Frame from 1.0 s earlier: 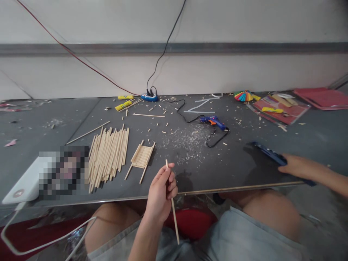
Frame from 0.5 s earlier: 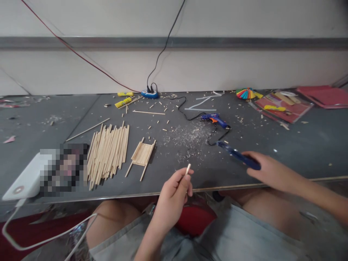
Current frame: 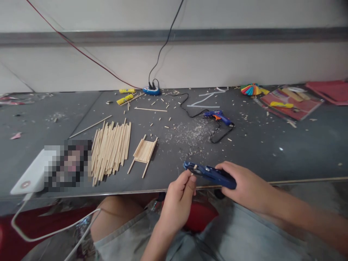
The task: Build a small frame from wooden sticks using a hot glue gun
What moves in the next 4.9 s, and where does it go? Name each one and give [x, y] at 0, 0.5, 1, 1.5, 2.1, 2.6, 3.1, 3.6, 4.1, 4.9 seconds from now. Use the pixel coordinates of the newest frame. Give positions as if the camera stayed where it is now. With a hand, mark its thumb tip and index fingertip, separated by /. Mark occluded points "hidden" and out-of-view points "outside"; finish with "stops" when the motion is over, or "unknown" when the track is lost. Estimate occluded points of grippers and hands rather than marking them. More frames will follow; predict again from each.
blue cutting pliers: [212, 174] [207, 170] [212, 153] [229, 148] stops
wooden stick: [186, 186] [182, 188] [177, 191] [146, 161] [147, 159] [150, 165] [156, 171] [151, 160] [157, 160] [158, 159]
small wooden stick frame: [144, 152] [144, 152] [144, 152] [144, 152] [144, 152] [144, 152] [144, 152] [144, 152] [148, 153] [158, 154]
left hand: [194, 178]/[195, 190] [192, 172]/[195, 175] [187, 166]/[191, 167] [154, 155]/[155, 151] [145, 153]/[147, 152] [154, 162]/[157, 167] [159, 169]/[164, 168] [148, 174]/[148, 168] [145, 175]/[150, 167] [143, 170]/[145, 163]
right hand: [226, 185]/[215, 174] [212, 176]/[215, 179] [213, 158]/[221, 163] [228, 154]/[231, 148] [226, 156]/[231, 142] [222, 154]/[219, 146] [166, 149]/[164, 151] [161, 143]/[161, 145] [171, 142]/[171, 144] [175, 149]/[174, 150]

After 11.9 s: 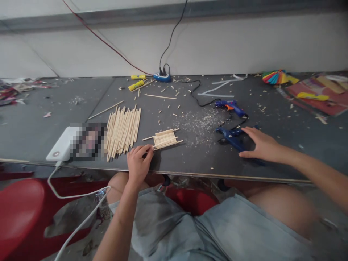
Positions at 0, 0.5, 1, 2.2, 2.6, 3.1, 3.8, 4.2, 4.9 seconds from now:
blue cutting pliers: [236, 142] [239, 141] [236, 143] [202, 175] [200, 172] [197, 160] [198, 154] [202, 149] [264, 139]
wooden stick: [163, 146] [169, 144] [181, 142] [190, 148] [188, 148] [183, 146] [184, 145] [177, 141] [160, 127]
left hand: [152, 149]/[153, 148] [162, 149]/[163, 148] [173, 147]/[175, 146] [184, 154]/[187, 150] [181, 155]/[185, 152] [180, 153]/[182, 152] [182, 150]/[184, 148] [176, 140]/[178, 139] [157, 115]/[156, 115]
right hand: [238, 151]/[242, 128] [248, 153]/[241, 130] [239, 155]/[236, 154] [201, 182]/[198, 179] [200, 180]/[198, 177] [202, 169]/[199, 168] [199, 160]/[206, 168] [205, 158]/[213, 164] [258, 147]/[270, 140]

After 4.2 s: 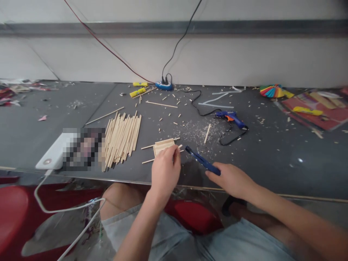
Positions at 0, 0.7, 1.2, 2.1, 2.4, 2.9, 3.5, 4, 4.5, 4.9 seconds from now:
blue cutting pliers: [206, 162] [266, 152] [267, 149] [268, 148] [268, 148] [272, 148] [284, 158] stops
wooden stick: [178, 152] [161, 135] [153, 127] stops
short wooden stick: [207, 134] [207, 134] [207, 134] [219, 135] [220, 158] [196, 172] [194, 168] [194, 168] [199, 166] [210, 165]
left hand: [178, 151]/[180, 150] [158, 124]/[158, 123] [212, 141]/[209, 120] [226, 146]/[223, 120] [228, 169]/[225, 138] [206, 192]/[198, 159] [202, 184]/[194, 157] [203, 186]/[191, 154] [203, 189]/[199, 158] [200, 179]/[199, 172]
right hand: [208, 171]/[215, 178] [260, 160]/[271, 153] [261, 156]/[275, 148] [262, 156]/[277, 147] [262, 155]/[278, 147] [265, 154]/[274, 148] [258, 155]/[250, 156] [207, 169]/[204, 168] [199, 175]/[195, 169] [203, 172]/[202, 172]

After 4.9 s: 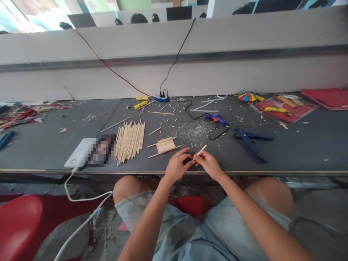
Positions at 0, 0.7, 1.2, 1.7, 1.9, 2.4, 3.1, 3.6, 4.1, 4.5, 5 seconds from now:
wooden stick: hidden hidden hidden hidden hidden hidden hidden hidden [145, 135] [167, 126] [194, 150]
left hand: [193, 163]/[193, 159] [192, 161]/[195, 160] [191, 162]/[194, 162] [190, 163]/[194, 162] [190, 164]/[194, 163] [189, 162]/[192, 161] [149, 140]/[151, 136] [148, 137]/[145, 138] [148, 138]/[144, 138] [171, 136]/[171, 141] [195, 162]/[200, 160]

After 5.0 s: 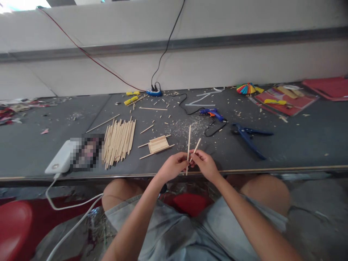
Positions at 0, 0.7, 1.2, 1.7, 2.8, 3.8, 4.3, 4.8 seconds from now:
short wooden stick: [196, 149] [195, 148] [196, 148] [183, 152] hidden [183, 167] [177, 163] [178, 159]
wooden stick: [188, 150] [192, 152] [194, 157] [184, 154] [179, 161] [186, 166] [180, 161] [179, 159]
left hand: [189, 163]/[194, 161] [191, 165]/[196, 157] [189, 162]/[190, 165] [188, 153]/[190, 155] [184, 167]/[188, 162] [178, 170]/[179, 179] [181, 163]/[186, 166] [180, 161]/[184, 167]
right hand: [192, 155]/[188, 154] [193, 154]/[189, 153] [192, 155]/[192, 161] [188, 159]/[188, 167] [186, 165]/[184, 169] [201, 151]/[199, 154] [243, 131]/[249, 124] [249, 147]/[250, 130]

